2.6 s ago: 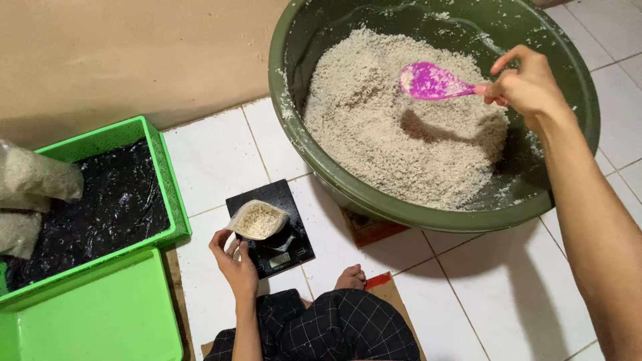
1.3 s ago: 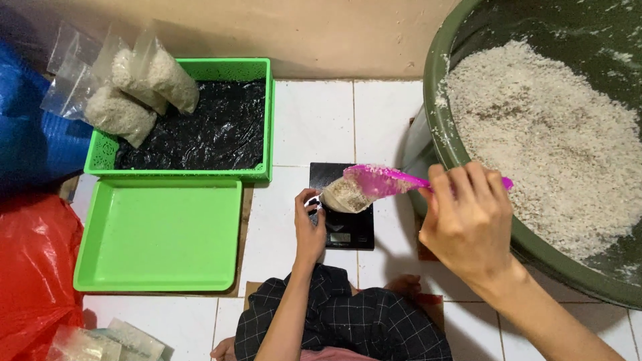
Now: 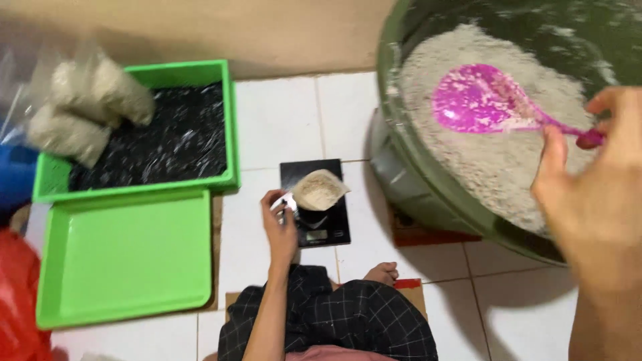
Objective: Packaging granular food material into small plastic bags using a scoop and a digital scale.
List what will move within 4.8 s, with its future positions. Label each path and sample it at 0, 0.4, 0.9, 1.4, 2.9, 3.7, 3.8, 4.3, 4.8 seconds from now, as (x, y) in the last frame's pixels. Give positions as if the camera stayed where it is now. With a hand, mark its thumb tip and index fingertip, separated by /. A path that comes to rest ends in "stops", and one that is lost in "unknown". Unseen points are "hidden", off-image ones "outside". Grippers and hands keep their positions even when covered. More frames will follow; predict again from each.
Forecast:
pink plastic scoop: (502, 106) (513, 182) stops
small clear plastic bag: (318, 192) (338, 199) (338, 199) (338, 199) (327, 190) (324, 197) stops
left hand: (290, 211)/(279, 190) (324, 185)/(322, 185) outside outside (308, 192)/(306, 190) (296, 191)/(303, 196) stops
right hand: (559, 135)/(593, 99) (536, 147)/(549, 147) outside outside/(568, 49) (357, 193)/(350, 188) (352, 180)/(347, 188) (354, 183)/(348, 188) (341, 186)/(341, 185) (349, 181)/(342, 189)

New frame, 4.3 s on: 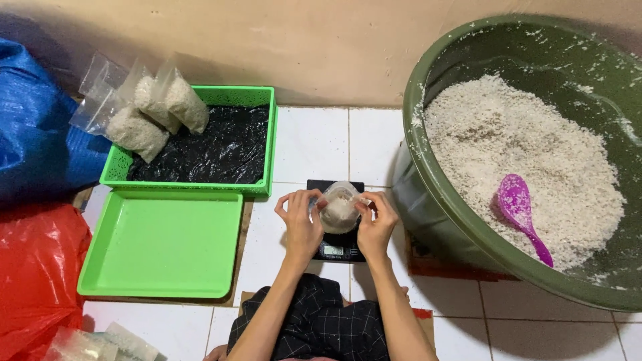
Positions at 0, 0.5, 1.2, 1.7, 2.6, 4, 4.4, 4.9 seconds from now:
left hand: (317, 204)/(324, 199) (314, 202)/(320, 201) (332, 212)/(333, 196) (321, 205)/(330, 197) (317, 208)/(332, 196) (315, 207)/(328, 195) (319, 210)/(331, 199) (325, 213)/(334, 201)
right hand: (356, 199)/(356, 198) (364, 195)/(357, 201) (361, 199)/(356, 203) (356, 200)/(353, 206) (358, 201)/(355, 210) (365, 204)/(364, 218) (360, 201)/(357, 206) (355, 204)/(353, 211)

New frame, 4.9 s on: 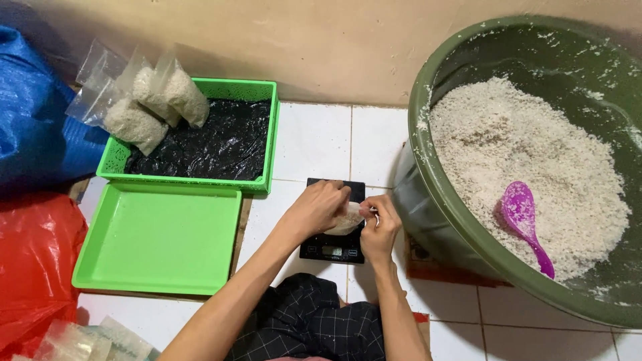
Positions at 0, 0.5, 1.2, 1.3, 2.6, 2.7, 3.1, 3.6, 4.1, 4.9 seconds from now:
small clear plastic bag: (346, 219) (350, 219) (364, 223) (363, 222) (216, 105) (215, 105) (211, 101) (212, 98) stops
left hand: (332, 210)/(341, 198) (338, 210)/(347, 196) (351, 224)/(354, 208) (350, 222)/(354, 206) (205, 94)/(193, 84) (197, 91)/(189, 87) (191, 82)/(188, 76) (205, 98)/(178, 69) (202, 192)/(183, 176) outside
right hand: (363, 202)/(360, 209) (365, 207)/(359, 210) (376, 210)/(365, 213) (372, 211)/(365, 210) (353, 210)/(353, 212) (352, 213)/(351, 215) (352, 218)/(350, 217) (354, 216)/(351, 215) (358, 217)/(355, 213) (364, 220)/(362, 216)

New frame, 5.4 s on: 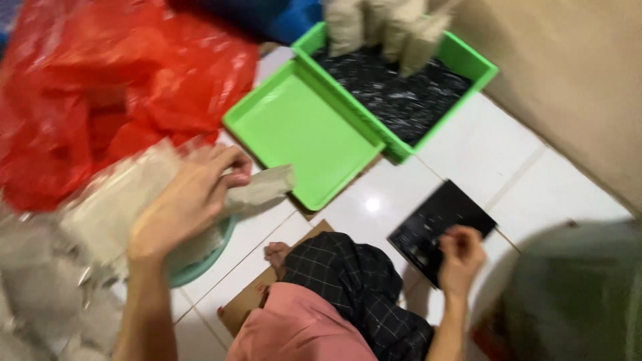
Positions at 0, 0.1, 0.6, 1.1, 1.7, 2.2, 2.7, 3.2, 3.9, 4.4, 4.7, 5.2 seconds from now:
small clear plastic bag: (259, 188) (316, 171) (492, 219) (519, 215) (487, 255) (492, 283) (496, 267) outside outside outside outside outside
left hand: (237, 180)/(244, 175) (294, 170)/(303, 160) (521, 208)/(525, 196) (556, 259)/(542, 172) (499, 292)/(544, 227) (501, 316)/(552, 270) (504, 304)/(544, 236) outside outside outside outside outside
right hand: (445, 240)/(450, 234) (425, 234)/(428, 228) (481, 239)/(474, 231) (482, 239)/(489, 238) (484, 245)/(498, 236) (471, 242)/(479, 235) (471, 243)/(474, 238) outside outside outside outside outside

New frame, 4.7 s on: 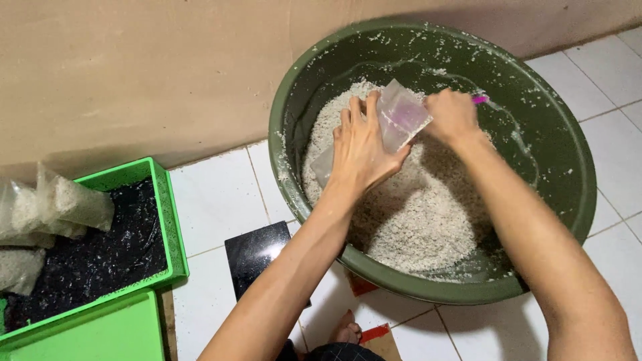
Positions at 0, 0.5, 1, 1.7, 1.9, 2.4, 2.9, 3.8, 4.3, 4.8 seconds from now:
pink plastic scoop: (413, 113) (435, 176) (482, 133) (466, 111) (464, 121) (440, 159) (463, 134) (433, 101) (423, 111) (427, 156)
small clear plastic bag: (393, 120) (397, 136) (398, 151) (391, 150) (399, 136) (403, 125) (397, 136) (396, 135) (388, 129) (388, 131)
left hand: (407, 149)/(377, 91) (404, 165)/(384, 112) (390, 183)/(386, 121) (381, 176)/(375, 126) (400, 163)/(378, 106) (406, 154)/(384, 95) (396, 168)/(376, 112) (393, 166)/(373, 114) (388, 157)/(364, 118) (391, 161)/(367, 121)
right hand: (429, 117)/(435, 117) (438, 177)/(449, 185) (509, 126)/(527, 144) (476, 99)/(527, 113) (475, 126)/(496, 123) (449, 161)/(458, 156) (486, 128)/(486, 137) (445, 85)/(497, 95) (449, 115)/(453, 118) (428, 155)/(438, 160)

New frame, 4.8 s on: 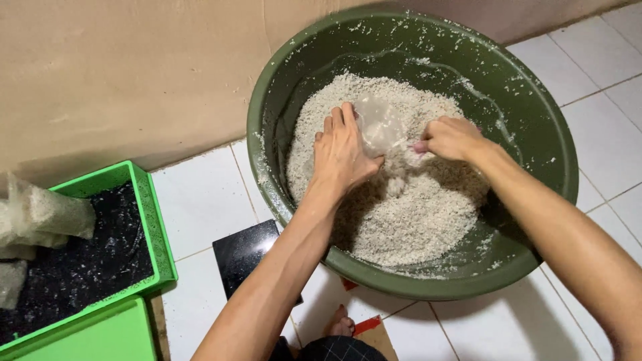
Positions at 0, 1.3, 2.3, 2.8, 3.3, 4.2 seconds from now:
pink plastic scoop: (416, 149) (420, 96) (440, 154) (414, 119) (435, 105) (455, 137)
small clear plastic bag: (376, 125) (379, 132) (377, 135) (383, 136) (377, 139) (385, 130)
left hand: (380, 156)/(354, 116) (378, 162)/(349, 110) (376, 169)/(351, 108) (375, 170)/(354, 111) (378, 171)/(350, 112) (391, 158)/(362, 107)
right hand: (418, 149)/(428, 153) (447, 68)/(479, 94) (466, 149)/(463, 153) (435, 105)/(458, 116) (462, 80)/(499, 102) (488, 133)/(487, 147)

